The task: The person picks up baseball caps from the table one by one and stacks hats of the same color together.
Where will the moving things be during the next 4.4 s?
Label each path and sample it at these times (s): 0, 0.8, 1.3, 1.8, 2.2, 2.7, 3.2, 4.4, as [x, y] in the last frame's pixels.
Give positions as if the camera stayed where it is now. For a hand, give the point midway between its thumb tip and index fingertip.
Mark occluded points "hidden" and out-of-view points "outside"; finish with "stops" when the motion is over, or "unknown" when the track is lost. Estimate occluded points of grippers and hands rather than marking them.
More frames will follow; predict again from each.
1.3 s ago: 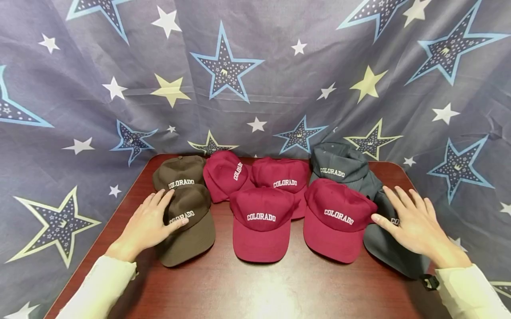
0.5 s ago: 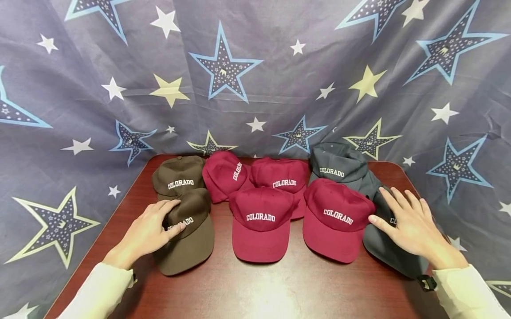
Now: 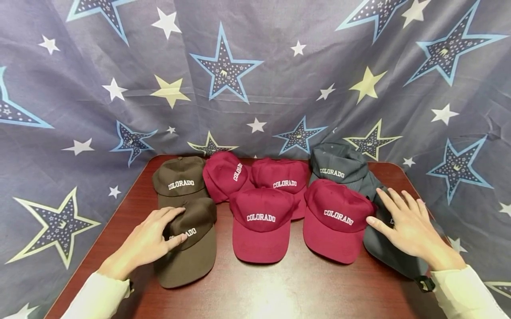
brown baseball cap: [189, 239] [192, 258] [194, 268] [196, 272] stops
left hand: [182, 221] [187, 236] [188, 244] [192, 250] [193, 251] [193, 251] [194, 244] [195, 229]
right hand: [364, 203] [354, 206] [342, 209] [333, 212] [326, 211] [315, 211] [304, 211] [278, 208]

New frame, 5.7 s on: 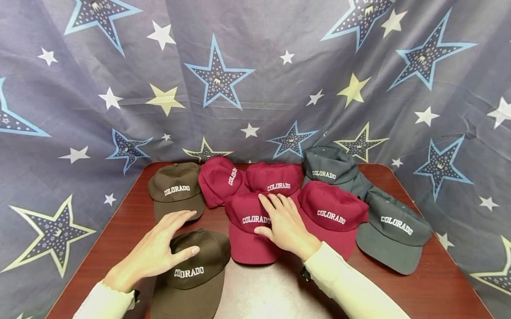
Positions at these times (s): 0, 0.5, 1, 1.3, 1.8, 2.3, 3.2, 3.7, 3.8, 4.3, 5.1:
red baseball cap: [256, 227] [257, 229] [261, 231] [267, 234] [270, 252] [269, 270] [269, 277] stops
left hand: [193, 230] [192, 229] [192, 229] [192, 228] [191, 229] [191, 228] [192, 228] [193, 226] [193, 226] [191, 221] [185, 212]
right hand: [251, 211] [257, 211] [262, 210] [266, 212] [271, 228] [268, 243] [270, 254] [270, 248] [271, 246] [278, 235] [288, 231]

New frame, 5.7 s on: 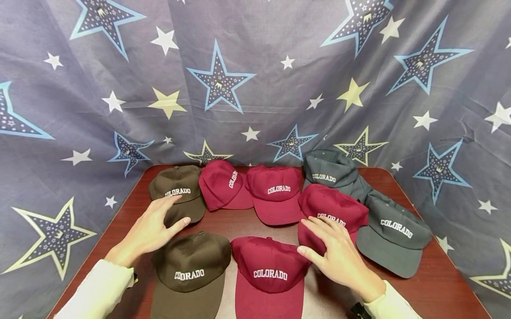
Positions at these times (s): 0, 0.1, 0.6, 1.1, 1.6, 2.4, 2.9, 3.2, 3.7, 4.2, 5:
brown baseball cap: [178, 195] [178, 195] [178, 195] [178, 195] [178, 196] [174, 202] [172, 208] [170, 209] [166, 210] [168, 207] [178, 219]
left hand: [181, 207] [180, 206] [177, 195] [178, 187] [178, 185] [173, 188] [170, 192] [166, 193] [158, 193] [159, 188] [171, 194]

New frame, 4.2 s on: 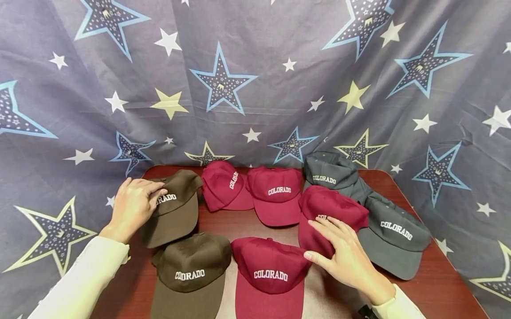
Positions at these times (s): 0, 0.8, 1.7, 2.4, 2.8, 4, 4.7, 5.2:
brown baseball cap: [170, 206] [181, 218] [190, 259] [193, 269] stops
left hand: [161, 188] [173, 194] [186, 236] [181, 257] [183, 258] [186, 260] [199, 237] [196, 226]

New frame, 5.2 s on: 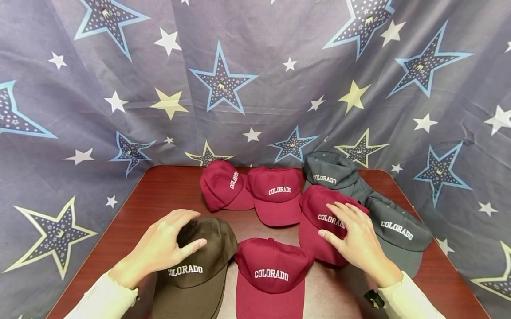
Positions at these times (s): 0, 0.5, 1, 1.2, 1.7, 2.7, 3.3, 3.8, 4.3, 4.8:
red baseball cap: [330, 224] [330, 224] [330, 224] [330, 224] [328, 225] [331, 221] [323, 224] [313, 233] [296, 246] [283, 257]
left hand: [197, 227] [199, 226] [200, 226] [200, 227] [200, 227] [201, 228] [199, 233] [202, 236] [202, 237] [204, 240]
right hand: [317, 218] [323, 213] [326, 210] [327, 210] [329, 210] [337, 204] [330, 205] [319, 211] [300, 223] [286, 234]

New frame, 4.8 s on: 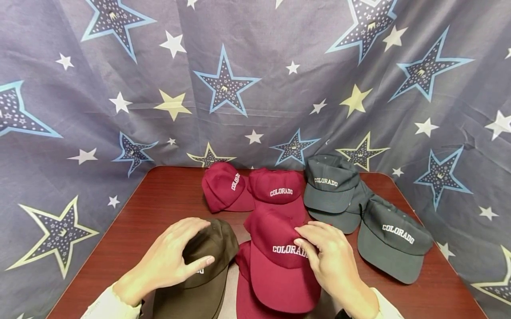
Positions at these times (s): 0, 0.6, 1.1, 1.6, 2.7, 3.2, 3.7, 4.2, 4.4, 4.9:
red baseball cap: [286, 258] [278, 267] [276, 269] [275, 270] [273, 272] [274, 275] stops
right hand: [288, 235] [278, 245] [276, 246] [274, 247] [271, 253] [275, 257] [277, 258] [279, 258] [284, 251] [315, 226]

